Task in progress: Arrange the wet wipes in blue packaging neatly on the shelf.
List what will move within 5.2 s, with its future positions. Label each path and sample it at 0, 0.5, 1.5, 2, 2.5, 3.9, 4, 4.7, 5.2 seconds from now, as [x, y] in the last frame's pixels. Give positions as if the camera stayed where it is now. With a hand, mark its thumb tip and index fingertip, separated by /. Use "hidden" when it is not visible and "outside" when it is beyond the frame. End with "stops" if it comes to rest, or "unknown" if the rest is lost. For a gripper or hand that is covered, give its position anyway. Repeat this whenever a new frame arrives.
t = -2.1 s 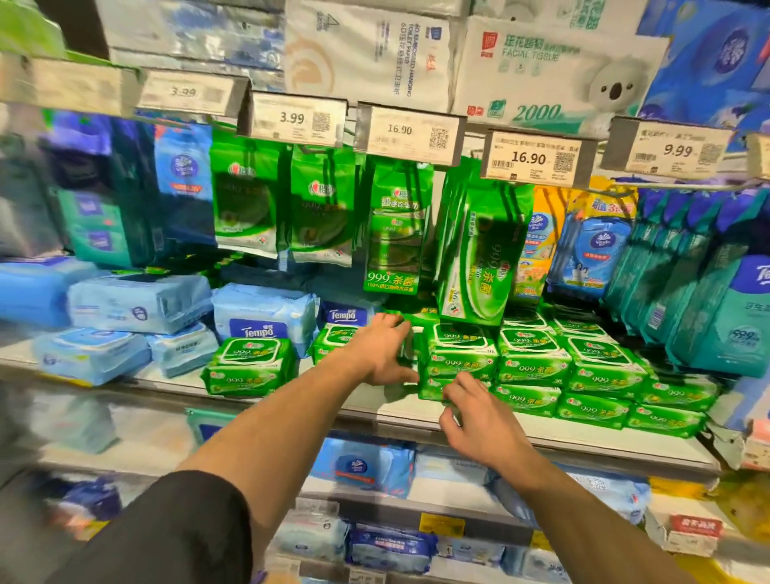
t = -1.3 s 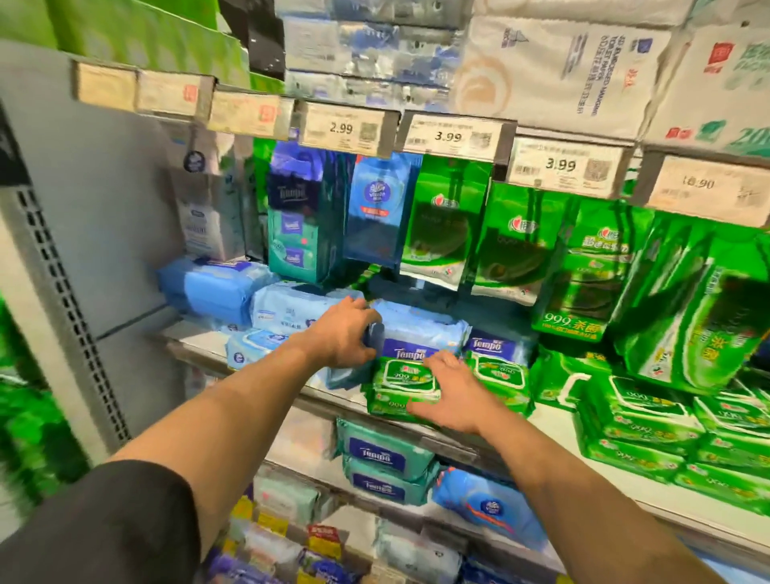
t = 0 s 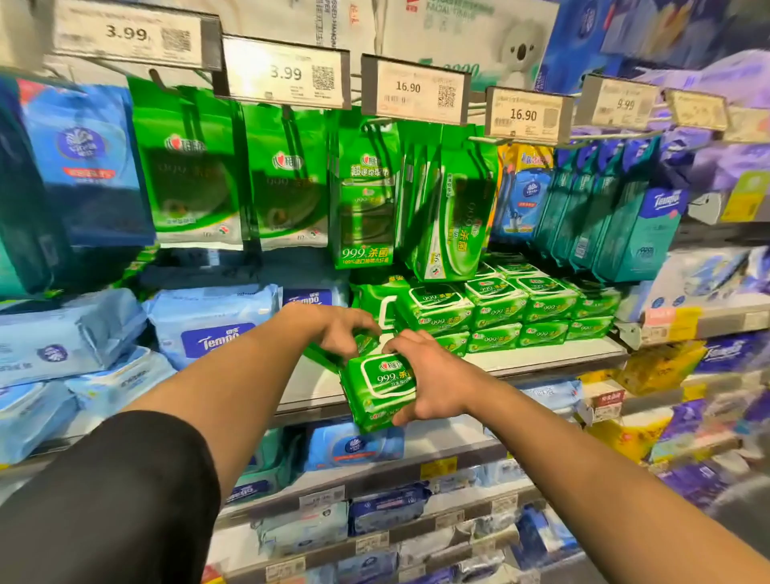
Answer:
green wet wipes pack: [380, 389] [392, 380] [396, 377] [386, 366] [348, 316] [376, 308] stops
green wet wipes pack: [337, 352] [337, 346] [379, 334] [364, 331] [378, 346] stops
blue Tempo wipes pack: [217, 325] [217, 325] [217, 325] [217, 325] [228, 325] [211, 324] [207, 324] [245, 325] [290, 314]
left hand: [347, 358]/[378, 334] [352, 357]/[332, 325] [376, 346]/[369, 319] [357, 335]/[350, 304] [225, 337]/[221, 291] [159, 350]/[155, 290] [145, 355]/[139, 290] [160, 348]/[149, 282] [207, 361]/[200, 307]
right hand: [387, 423]/[384, 348] [392, 411]/[397, 336] [394, 407]/[400, 336] [390, 393]/[380, 317] [345, 339]/[336, 279] [219, 358]/[210, 278] [204, 363]/[190, 278] [244, 349]/[218, 292] [288, 336]/[272, 288]

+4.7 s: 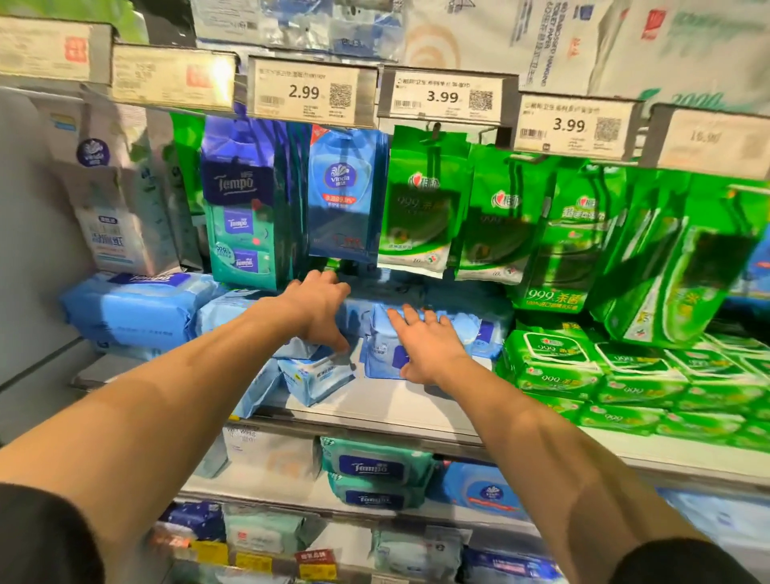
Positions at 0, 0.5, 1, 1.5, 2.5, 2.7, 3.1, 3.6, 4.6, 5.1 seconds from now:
blue Tempo wipes pack: [415, 344] [456, 342] [459, 341] [458, 341] [461, 345] stops
large pale blue Vinda wipes pack: [247, 319] [247, 319] [247, 319] [247, 319] [247, 319] [247, 319] [263, 315] [284, 321] [313, 327] [406, 373]
small blue lidded wipes pack: [257, 388] [257, 388] [257, 388] [257, 388] [257, 388] [257, 388] [257, 388] [180, 396] [192, 391] [180, 372]
left hand: [350, 351]/[346, 291] [380, 370]/[377, 318] [391, 374]/[386, 327] [374, 372]/[371, 328] [356, 372]/[367, 332] [361, 369]/[374, 329] [311, 340]/[325, 321] [244, 379]/[235, 357] [254, 380]/[238, 363] [340, 384]/[320, 355]
right hand: [407, 366]/[393, 307] [447, 363]/[439, 312] [446, 361]/[439, 309] [444, 362]/[439, 306] [455, 367]/[445, 308] [453, 369]/[444, 306] [313, 388]/[328, 297] [291, 392]/[335, 305] [298, 348]/[335, 292] [401, 382]/[441, 367]

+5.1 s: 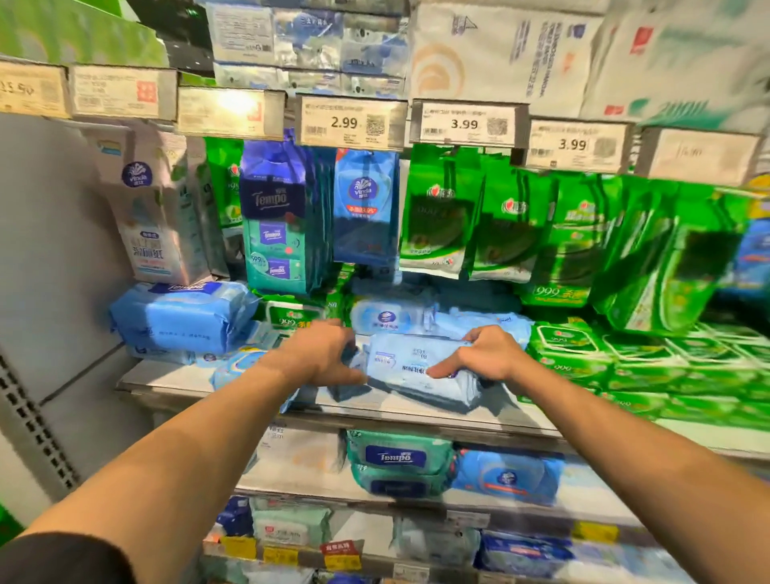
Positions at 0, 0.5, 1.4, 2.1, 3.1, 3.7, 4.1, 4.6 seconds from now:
large pale blue Vinda wipes pack: [423, 368] [429, 359] [392, 338] [383, 329] [379, 325] [387, 326] stops
small blue lidded wipes pack: [346, 367] [347, 368] [323, 368] [321, 365] [318, 358] [308, 356] [319, 358] [319, 358]
left hand: [367, 379]/[346, 353] [367, 394]/[365, 339] [316, 388]/[347, 343] [321, 383]/[345, 344] [320, 390]/[317, 333] [283, 404]/[276, 345] [233, 390]/[223, 362] [133, 416]/[124, 371]
right hand: [426, 374]/[460, 360] [425, 374]/[440, 332] [390, 351]/[392, 300] [383, 340]/[376, 294] [383, 355]/[362, 296] [285, 364]/[303, 334] [207, 338]/[221, 317] [170, 336]/[215, 293]

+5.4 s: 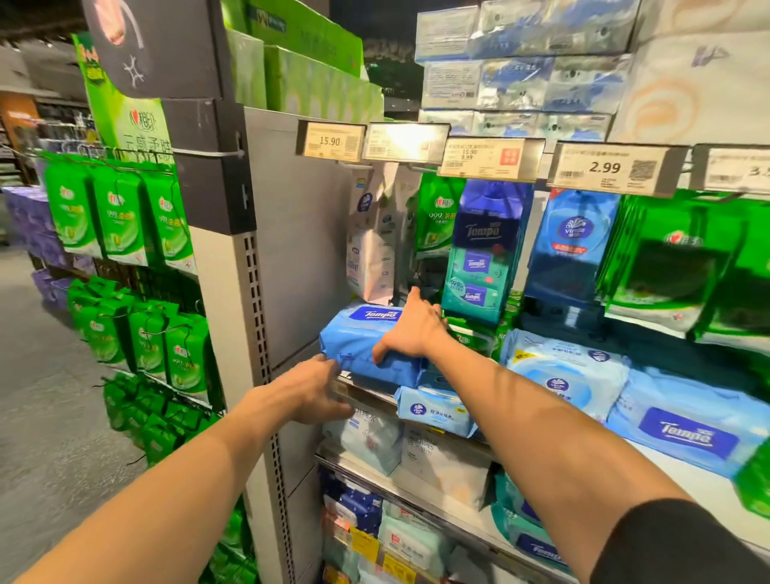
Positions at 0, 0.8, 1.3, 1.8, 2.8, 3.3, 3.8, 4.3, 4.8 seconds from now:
blue Tempo wipes pack: [375, 343] [411, 362] [614, 428] [663, 445] [670, 449] [684, 452] [701, 461] stops
small blue lidded wipes pack: [437, 407] [437, 407] [437, 407] [437, 407] [437, 407] [442, 409] [438, 396] [429, 390] [367, 325]
left hand: [355, 410]/[348, 378] [379, 463]/[368, 429] [460, 461]/[436, 449] [543, 471]/[511, 450] [565, 468]/[540, 444] [503, 409]/[496, 398] [441, 436]/[439, 364] [412, 417]/[437, 366] [356, 347]/[371, 298]
right hand: [369, 359]/[419, 286] [427, 396]/[437, 309] [665, 489]/[656, 392] [687, 495]/[709, 416] [701, 509]/[678, 426] [701, 511]/[680, 426] [507, 412]/[522, 375] [464, 397]/[486, 365] [458, 391]/[468, 356]

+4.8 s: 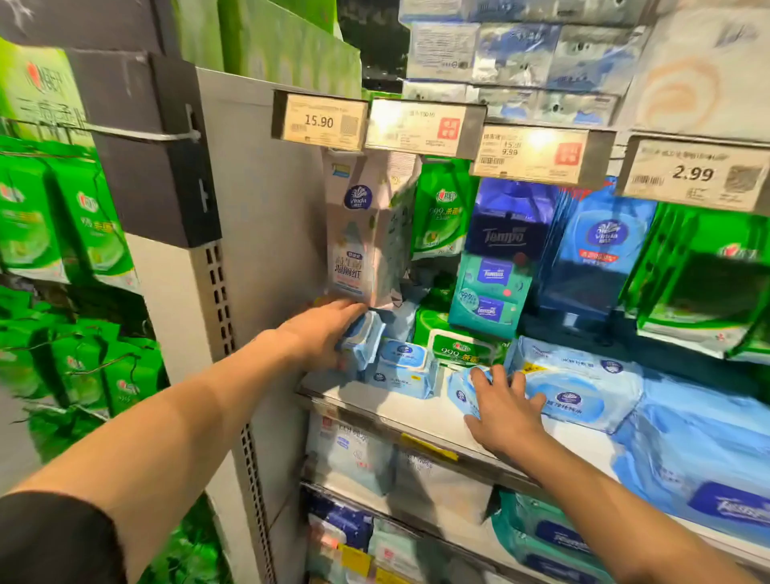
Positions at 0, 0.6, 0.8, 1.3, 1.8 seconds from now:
small blue lidded wipes pack: [359, 337] [354, 331] [354, 330] [347, 327] [338, 325]
small blue lidded wipes pack: [475, 390] [476, 390] [475, 390] [449, 383] [402, 343]
left hand: [350, 368]/[363, 308] [344, 345]/[362, 304] [346, 346]/[362, 305] [336, 355]/[333, 339] [338, 385]/[331, 371]
right hand: [465, 411]/[473, 369] [470, 410]/[474, 364] [473, 409]/[473, 369] [440, 406]/[446, 365] [405, 364]/[399, 331]

